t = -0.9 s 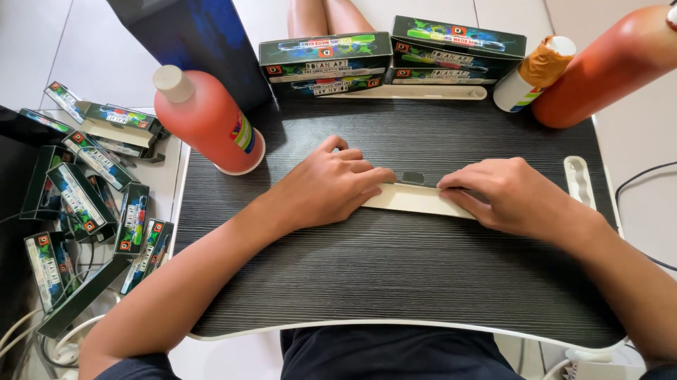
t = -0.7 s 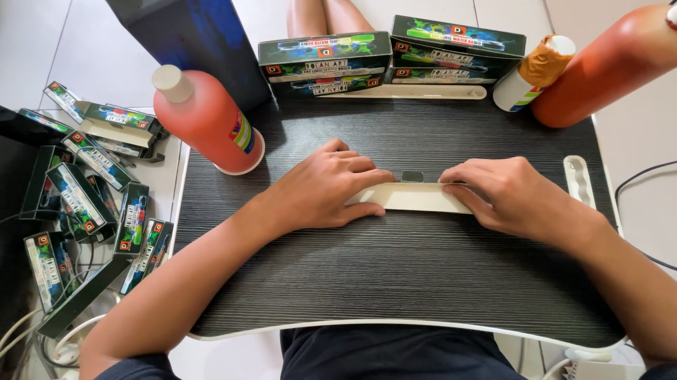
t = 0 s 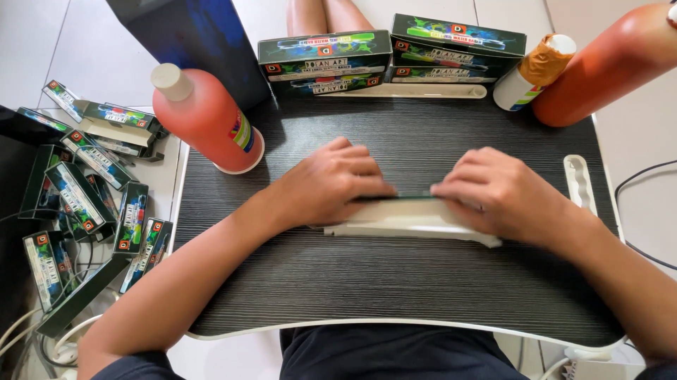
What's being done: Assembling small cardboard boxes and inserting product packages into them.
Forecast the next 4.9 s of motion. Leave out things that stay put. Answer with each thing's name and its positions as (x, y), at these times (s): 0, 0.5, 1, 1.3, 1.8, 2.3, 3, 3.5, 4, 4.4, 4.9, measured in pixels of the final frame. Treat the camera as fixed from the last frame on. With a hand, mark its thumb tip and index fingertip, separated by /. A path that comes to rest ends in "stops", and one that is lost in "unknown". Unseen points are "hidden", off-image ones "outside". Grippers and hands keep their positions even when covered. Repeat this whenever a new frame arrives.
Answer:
left hand: (370, 204)/(390, 191) (382, 217)/(395, 193) (380, 203)/(387, 197) (367, 227)/(388, 200) (375, 232)/(387, 203) (350, 205)/(344, 206) (361, 249)/(340, 221) (361, 249)/(350, 226) (366, 215)/(398, 193) (365, 218)/(400, 198) (371, 232)/(400, 196)
right hand: (450, 199)/(438, 192) (440, 223)/(436, 205) (443, 210)/(428, 205) (437, 231)/(425, 208) (427, 230)/(408, 202) (468, 213)/(457, 208) (446, 267)/(454, 206) (457, 254)/(453, 242) (446, 226)/(423, 201) (446, 229)/(409, 208) (442, 233)/(413, 206)

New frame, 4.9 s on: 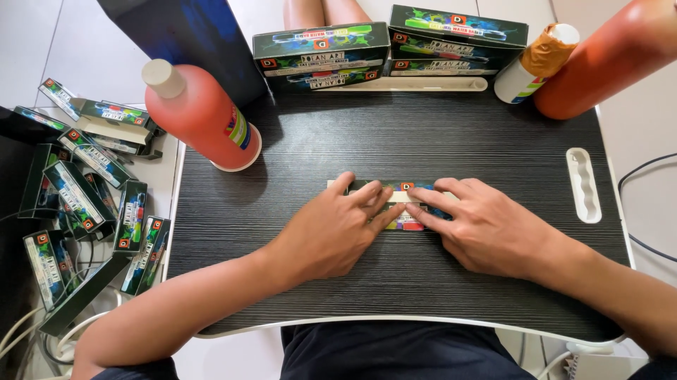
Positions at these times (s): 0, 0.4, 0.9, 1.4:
left hand: (370, 231)/(398, 193) (357, 229)/(385, 197) (380, 210)/(399, 183) (367, 197)/(389, 169)
right hand: (442, 231)/(412, 204) (452, 224)/(427, 213) (415, 225)/(411, 195) (439, 232)/(435, 226)

